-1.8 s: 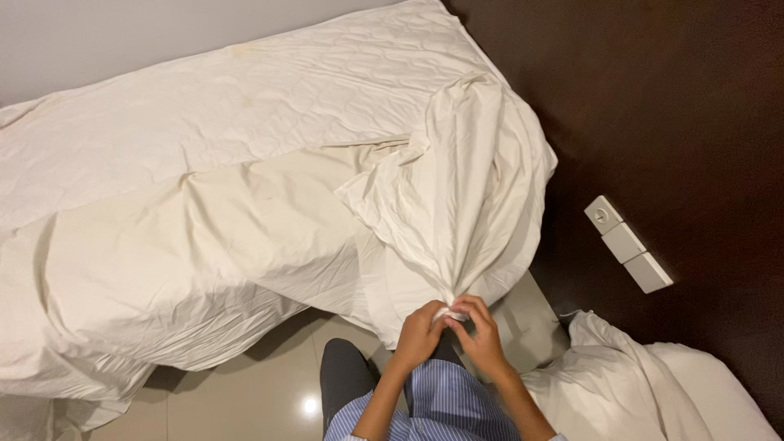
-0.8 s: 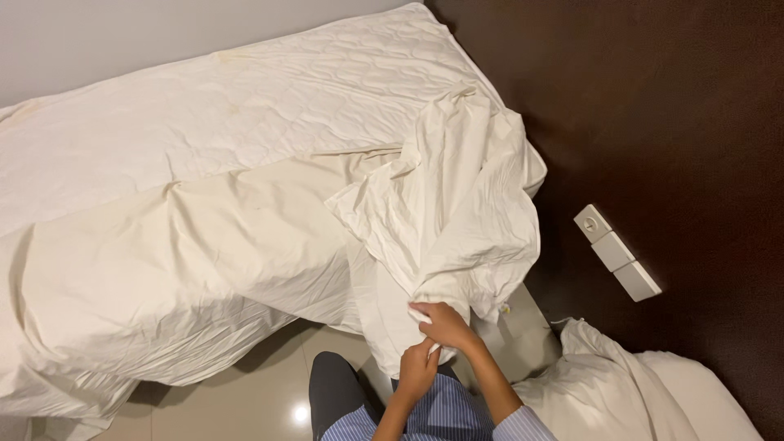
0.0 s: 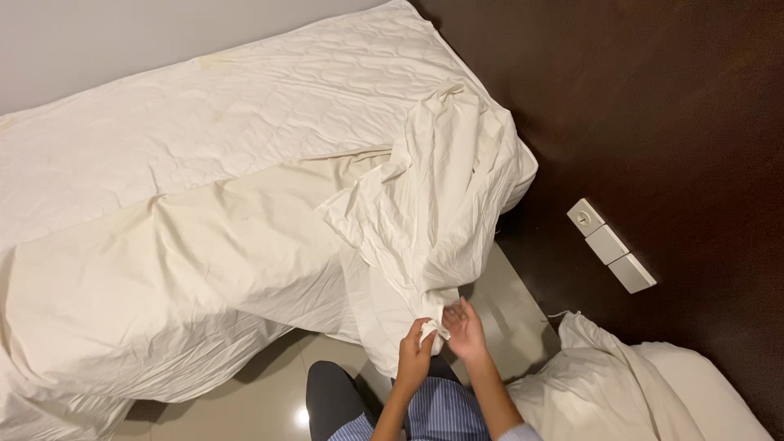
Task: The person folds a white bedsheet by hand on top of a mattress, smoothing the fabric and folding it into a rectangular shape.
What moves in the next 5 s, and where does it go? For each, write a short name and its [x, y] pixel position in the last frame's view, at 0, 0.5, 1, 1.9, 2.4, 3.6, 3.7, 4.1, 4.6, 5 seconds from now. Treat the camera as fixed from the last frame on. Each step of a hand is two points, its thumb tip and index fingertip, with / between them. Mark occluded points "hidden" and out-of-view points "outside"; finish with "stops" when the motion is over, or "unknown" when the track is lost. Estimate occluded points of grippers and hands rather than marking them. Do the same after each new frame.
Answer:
white bedsheet: [284, 245] [284, 244] [275, 245] [287, 244] [292, 242] [286, 251] [286, 249] [287, 244] [300, 242] [302, 241]
left hand: [433, 331]/[435, 324] [439, 334]/[440, 328] [435, 332]/[432, 320] [431, 323]/[430, 319] [428, 327]/[427, 324] [345, 318]/[345, 314] [351, 326]/[349, 332] [360, 332]/[355, 338] [373, 331]/[364, 339] [397, 352]/[380, 358]
right hand: [461, 296]/[451, 303] [404, 278]/[388, 251] [365, 259]/[353, 247] [326, 228]/[329, 221] [335, 227]/[342, 219] [587, 215]/[590, 211] [593, 214]/[596, 212] [596, 216]/[600, 216] [619, 233]/[623, 229] [629, 243]/[637, 240]

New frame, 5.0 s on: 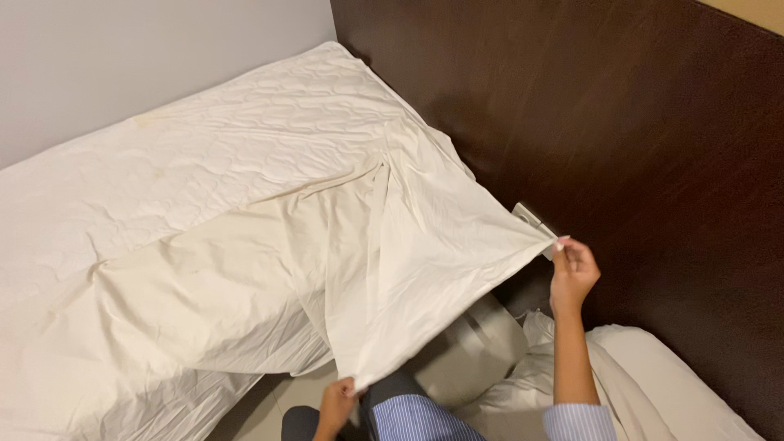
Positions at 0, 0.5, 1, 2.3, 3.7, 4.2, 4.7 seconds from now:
white bedsheet: [251, 289] [253, 289] [252, 285] [191, 242] [236, 199] [241, 198] [244, 198]
left hand: [367, 386]/[350, 396] [484, 280]/[484, 266] [457, 277]/[460, 273] [404, 255]/[407, 260] [403, 202]/[408, 213] [404, 228]/[404, 233] [398, 207]/[409, 216]
right hand: [555, 244]/[561, 241] [485, 276]/[488, 274] [460, 275]/[470, 273] [409, 263]/[410, 260] [450, 210]/[458, 212] [449, 212]/[467, 208] [453, 213]/[452, 215]

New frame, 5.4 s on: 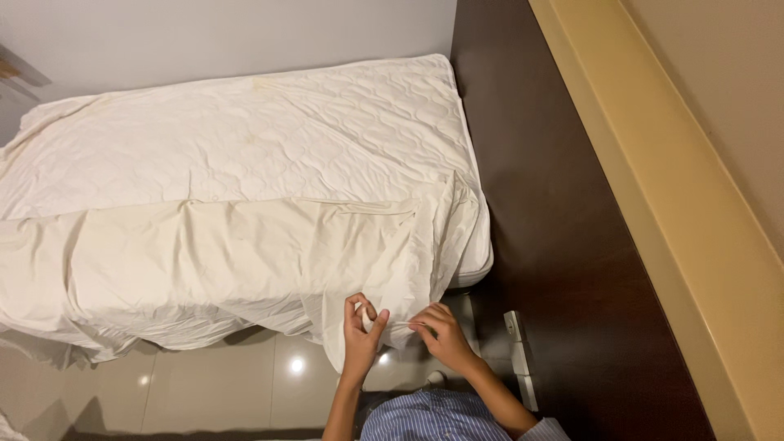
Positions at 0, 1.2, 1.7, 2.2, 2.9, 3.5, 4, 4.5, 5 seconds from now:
white bedsheet: [247, 267] [239, 259] [225, 260] [222, 265] [231, 261] stops
left hand: [385, 310]/[370, 307] [373, 329]/[383, 314] [368, 347]/[376, 339] [359, 325]/[374, 312] [401, 298]/[400, 307] [394, 307]/[400, 304] [384, 314]/[387, 301] [365, 295]/[373, 300] [409, 327]/[405, 321]
right hand: [409, 325]/[408, 325] [404, 311]/[402, 307] [388, 305]/[385, 311] [405, 306]/[402, 299] [406, 309]/[408, 309] [407, 299]/[403, 286] [401, 292]/[401, 291] [406, 303]/[401, 310] [406, 316]/[405, 321]

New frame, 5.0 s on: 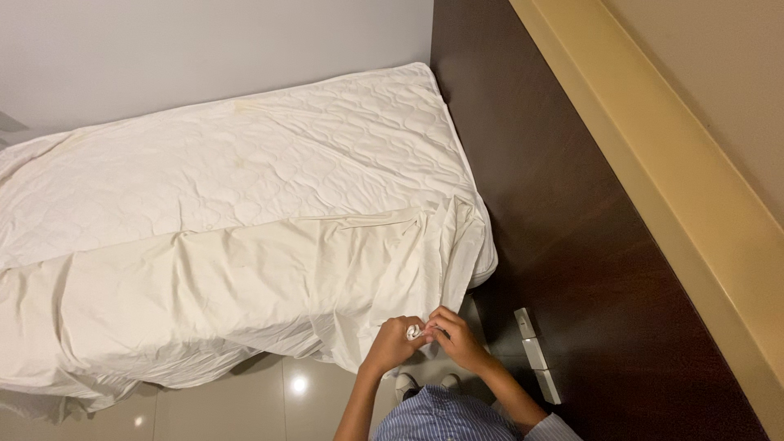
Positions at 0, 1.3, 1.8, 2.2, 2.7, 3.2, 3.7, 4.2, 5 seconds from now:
left hand: [432, 338]/[427, 332] [393, 306]/[401, 314] [424, 317]/[431, 314] [417, 310]/[421, 310] [405, 305]/[409, 311] [398, 308]/[400, 318] [392, 310]/[393, 323] [389, 305]/[393, 318] [418, 310]/[421, 317]
right hand: [428, 327]/[427, 332] [435, 307]/[428, 305] [429, 312]/[429, 310] [431, 302]/[428, 294] [422, 299]/[422, 297] [418, 306]/[414, 308] [413, 304]/[412, 304] [423, 301]/[423, 299] [424, 309]/[422, 306]

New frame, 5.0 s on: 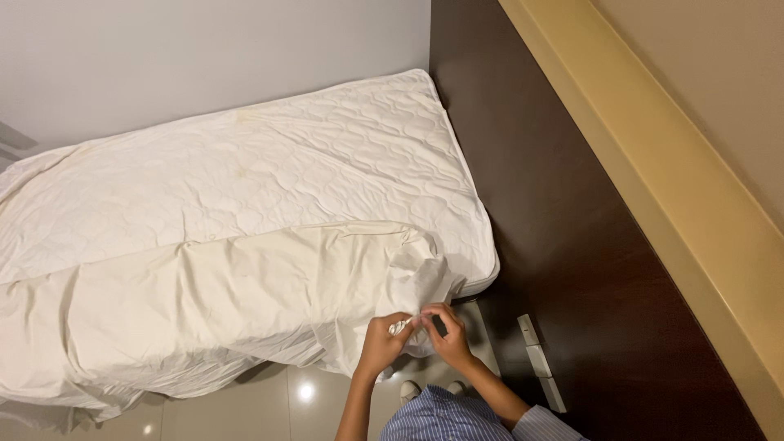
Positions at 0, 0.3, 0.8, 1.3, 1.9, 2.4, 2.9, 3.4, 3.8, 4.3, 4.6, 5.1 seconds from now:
white bedsheet: [251, 304] [251, 302] [246, 304] [236, 303] [233, 304] [242, 303] [246, 301] [250, 298] [252, 296] [251, 299] [251, 304] [260, 309]
left hand: [418, 318]/[420, 325] [397, 317]/[398, 329] [386, 325]/[379, 330] [318, 328]/[321, 337] [246, 344]/[258, 356] [330, 346]/[330, 355] [402, 342]/[398, 349] [442, 332]/[438, 319] [431, 321]/[420, 305] [433, 335]/[419, 293] [422, 326]/[416, 321] [465, 347]/[469, 341]
right hand: [424, 317]/[422, 314] [412, 317]/[409, 316] [393, 319]/[394, 317] [424, 301]/[418, 293] [450, 280]/[452, 280] [472, 247]/[462, 249] [446, 249]/[450, 246] [451, 189]/[457, 175] [418, 316]/[416, 327] [437, 324]/[441, 326] [469, 343]/[478, 343] [486, 318]/[473, 324]

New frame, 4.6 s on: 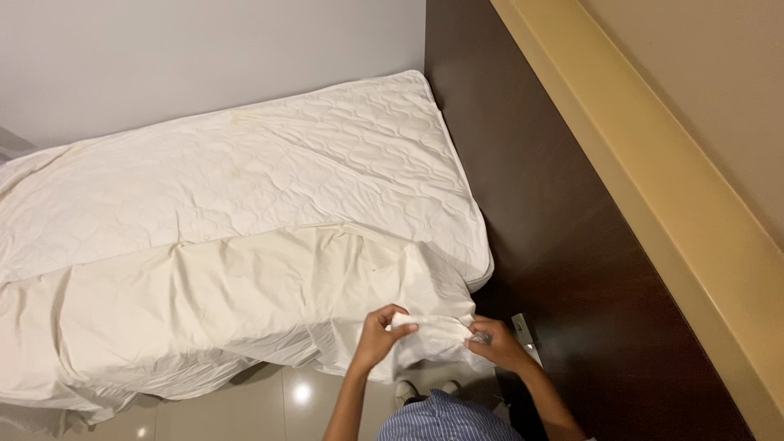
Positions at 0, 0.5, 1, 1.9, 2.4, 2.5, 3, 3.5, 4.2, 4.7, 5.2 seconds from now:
white bedsheet: [245, 304] [254, 308] [279, 309] [308, 306] [298, 299] [299, 298] [301, 295] [307, 296] stops
left hand: [417, 326]/[410, 321] [459, 346]/[463, 341] [486, 357]/[464, 328] [484, 357]/[484, 351] [474, 334]/[466, 337] [473, 340]/[471, 323] [477, 344]/[479, 339] [492, 350]/[497, 338] [496, 351]/[493, 346] [498, 358]/[488, 336] [487, 352]/[487, 346]
right hand: [463, 343]/[471, 343] [480, 317]/[466, 323] [476, 369]/[484, 358] [494, 363]/[488, 358] [479, 342]/[479, 338] [478, 341]/[480, 339] [481, 340]/[487, 344] [498, 339]/[500, 345] [517, 344]/[522, 349] [507, 339]/[502, 330] [509, 341]/[516, 337]

